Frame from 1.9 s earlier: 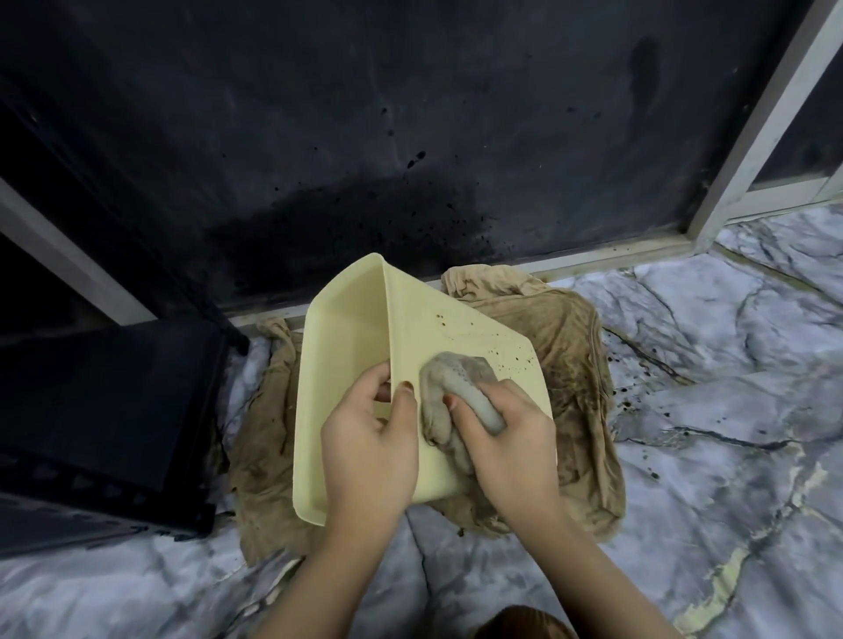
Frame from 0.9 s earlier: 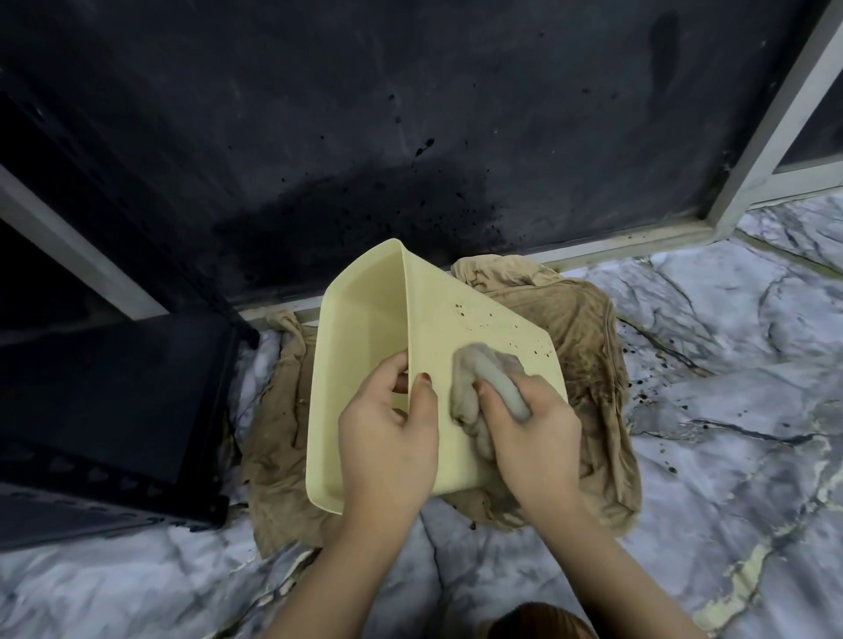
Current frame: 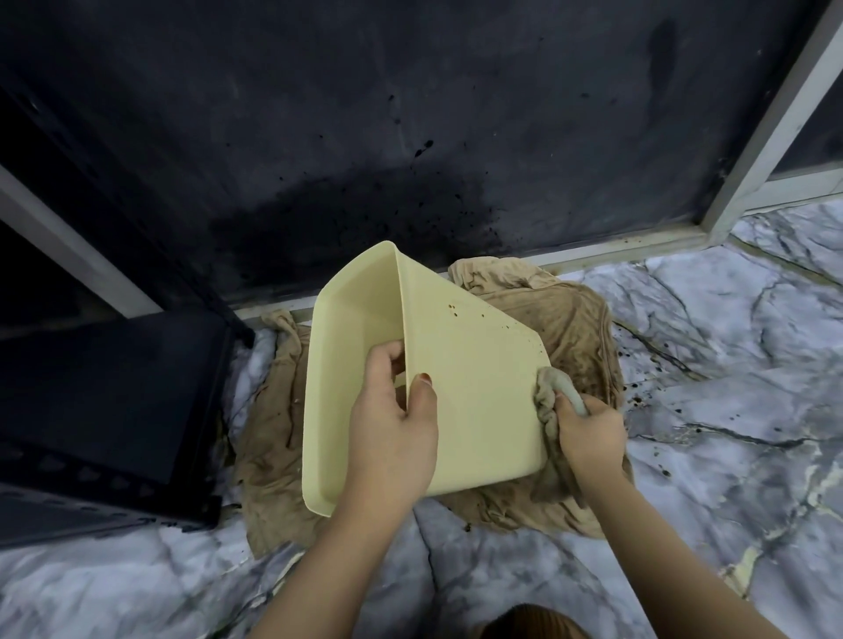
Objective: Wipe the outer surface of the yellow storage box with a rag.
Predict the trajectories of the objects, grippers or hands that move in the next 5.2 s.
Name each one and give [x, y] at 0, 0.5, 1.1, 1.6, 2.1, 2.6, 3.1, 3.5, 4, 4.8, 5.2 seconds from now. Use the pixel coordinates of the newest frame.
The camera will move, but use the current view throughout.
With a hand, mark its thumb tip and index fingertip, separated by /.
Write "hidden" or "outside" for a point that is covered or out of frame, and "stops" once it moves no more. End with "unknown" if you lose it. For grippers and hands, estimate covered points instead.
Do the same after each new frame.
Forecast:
yellow plastic storage box: [421, 373] [429, 421] [445, 416] [436, 419] [444, 418] [435, 419] [434, 423] [419, 417] [414, 418] [415, 414] [422, 409]
grey-green wiping rag: [553, 402] [543, 430] [484, 362] [559, 394] [488, 374] [517, 379] [485, 393] [509, 343] [544, 394] [524, 340] [580, 367]
left hand: [420, 374]/[426, 341] [410, 341]/[431, 320] [431, 355]/[456, 328] [411, 355]/[432, 327] [425, 356]/[442, 327] [418, 350]/[432, 329] [412, 330]/[431, 324] [394, 326]/[411, 321] [386, 326]/[412, 331] [399, 338]/[416, 329] [413, 341]/[430, 331]
right hand: [563, 397]/[566, 423] [551, 426]/[541, 433] [487, 359]/[482, 364] [569, 387]/[563, 408] [494, 374]/[486, 381] [521, 378]/[517, 394] [484, 395]/[490, 400] [511, 332]/[506, 338] [554, 388]/[543, 398] [530, 322]/[529, 354] [587, 357]/[590, 391]

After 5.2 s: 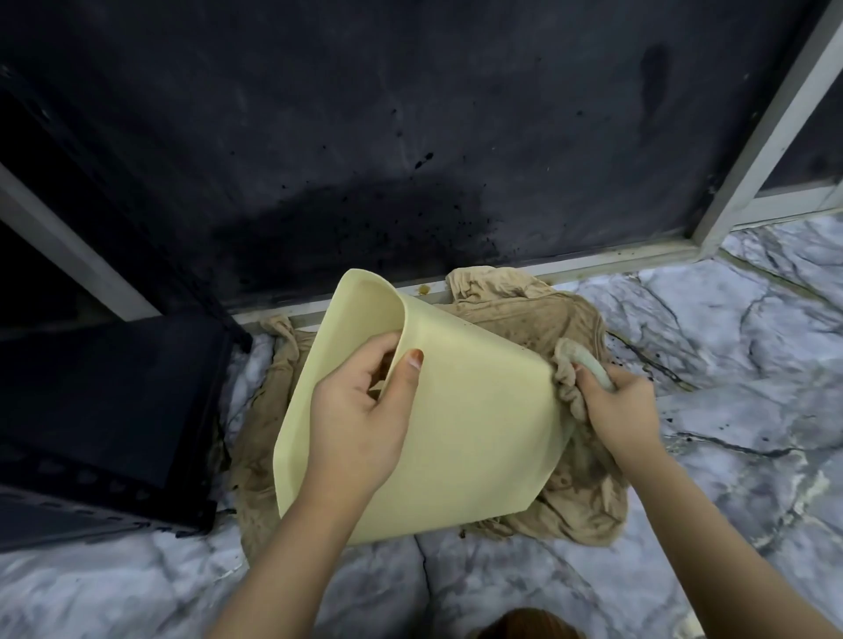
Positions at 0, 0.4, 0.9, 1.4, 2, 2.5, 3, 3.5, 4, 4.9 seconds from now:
yellow plastic storage box: [421, 415] [429, 421] [435, 387] [412, 388] [402, 374] [426, 396] [403, 405] [418, 388] [413, 391] [421, 398]
grey-green wiping rag: [574, 375] [593, 416] [511, 384] [531, 391] [470, 355] [562, 402] [560, 430] [464, 364] [568, 407] [464, 383]
left hand: [414, 349]/[431, 339] [433, 320]/[443, 329] [430, 340]/[444, 335] [400, 338]/[420, 338] [436, 343]/[455, 336] [418, 348]/[428, 330] [363, 337]/[372, 313] [391, 343]/[402, 317] [380, 342]/[396, 319] [390, 326]/[404, 301]
right hand: [581, 366]/[583, 399] [599, 408]/[593, 424] [517, 377]/[508, 390] [537, 380]/[530, 400] [474, 349]/[467, 363] [570, 395]/[561, 412] [569, 434]/[560, 439] [473, 355]/[465, 359] [579, 403]/[569, 416] [466, 381]/[461, 376]

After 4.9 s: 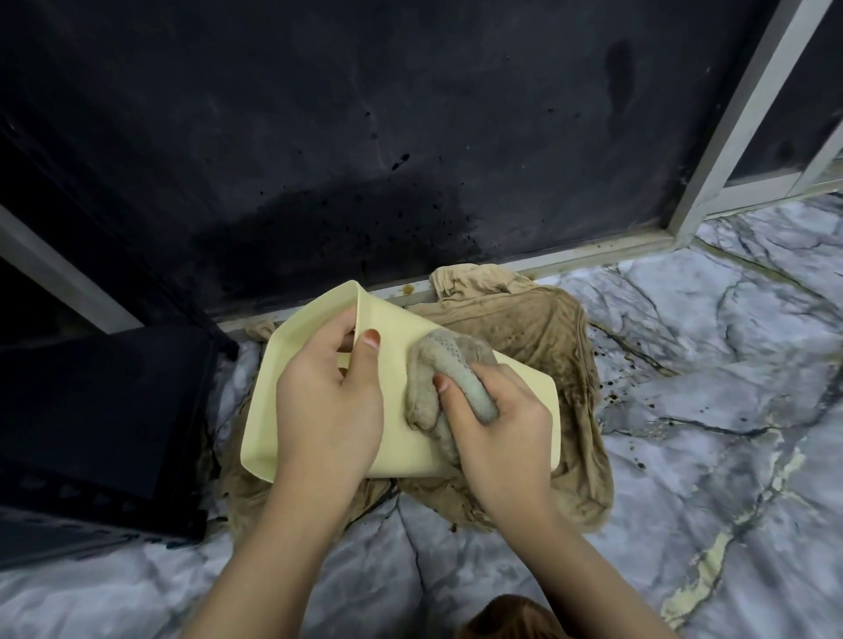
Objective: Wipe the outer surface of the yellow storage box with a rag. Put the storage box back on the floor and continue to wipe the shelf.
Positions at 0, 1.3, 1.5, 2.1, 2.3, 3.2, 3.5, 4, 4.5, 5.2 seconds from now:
yellow plastic storage box: [398, 393] [399, 386] [402, 386] [419, 384] [434, 382] [482, 416] [484, 420] [485, 431] [409, 331] [397, 347]
grey-green wiping rag: [441, 377] [443, 346] [435, 317] [560, 386] [535, 385] [578, 381] [586, 412] [594, 454] [478, 328] [440, 341]
left hand: [364, 324]/[378, 299] [365, 314]/[382, 305] [370, 312]/[391, 306] [357, 297]/[362, 309] [390, 291]/[392, 307] [488, 378]/[471, 398] [422, 399]/[389, 381] [399, 479]/[385, 483] [309, 357]/[311, 366] [307, 358]/[306, 366]
right hand: [443, 375]/[438, 370] [450, 341]/[446, 342] [443, 307]/[439, 319] [566, 379]/[559, 396] [542, 374]/[536, 390] [568, 334]/[583, 345] [583, 363]/[599, 388] [588, 431]/[606, 450] [475, 319]/[483, 301] [440, 325]/[448, 310]

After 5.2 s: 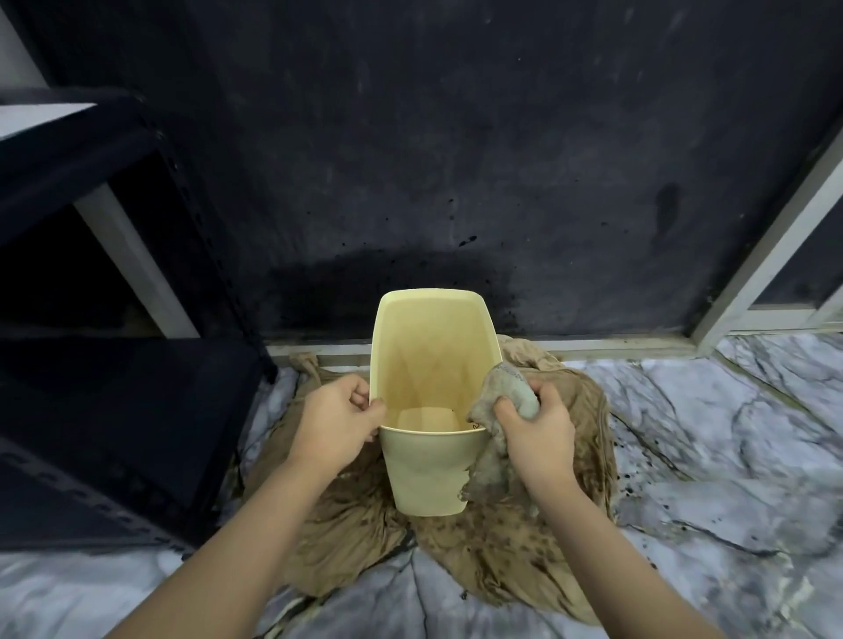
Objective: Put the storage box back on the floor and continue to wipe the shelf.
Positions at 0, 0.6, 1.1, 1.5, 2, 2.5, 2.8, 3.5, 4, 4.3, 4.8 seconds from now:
grey-green wiping rag: [498, 411] [518, 408] [541, 502] [566, 534] [509, 361] [501, 302] [604, 131] hidden hidden hidden hidden
left hand: [375, 403]/[374, 410] [370, 397]/[356, 393] [351, 551]/[345, 481] [392, 544]/[374, 483] [410, 370]/[392, 342] [404, 290]/[381, 284] [427, 76]/[394, 114] unknown
right hand: [501, 397]/[509, 385] [526, 396]/[533, 386] [541, 502]/[541, 451] [572, 526]/[574, 504] [510, 349]/[508, 346] [507, 291]/[511, 289] [619, 98]/[602, 127] unknown

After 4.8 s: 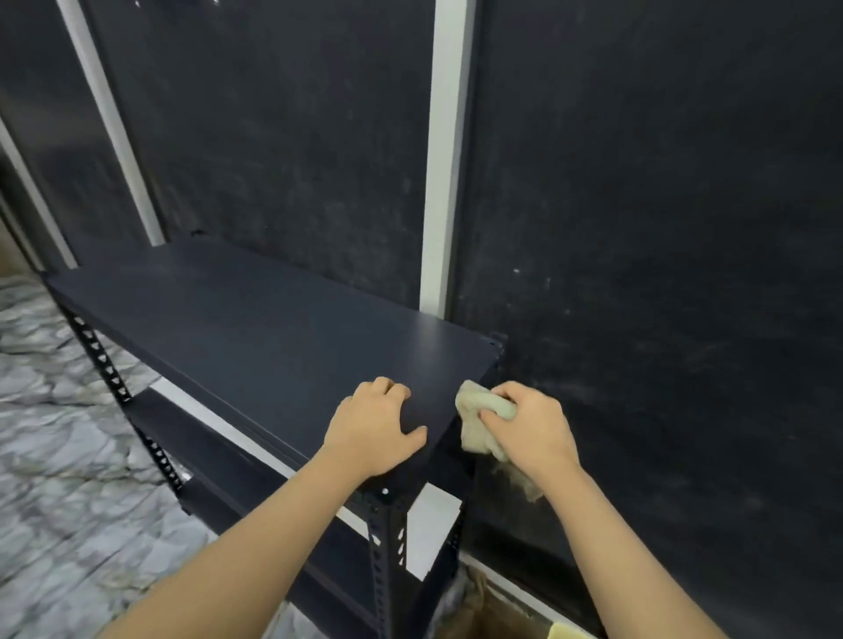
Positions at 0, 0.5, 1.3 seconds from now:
grey-green wiping rag: [481, 418] [396, 379] [393, 383]
left hand: [428, 421]/[411, 382] [367, 404]/[347, 372] [354, 396]/[342, 376]
right hand: [489, 402]/[483, 398] [401, 370]/[407, 369] [396, 377]/[405, 368]

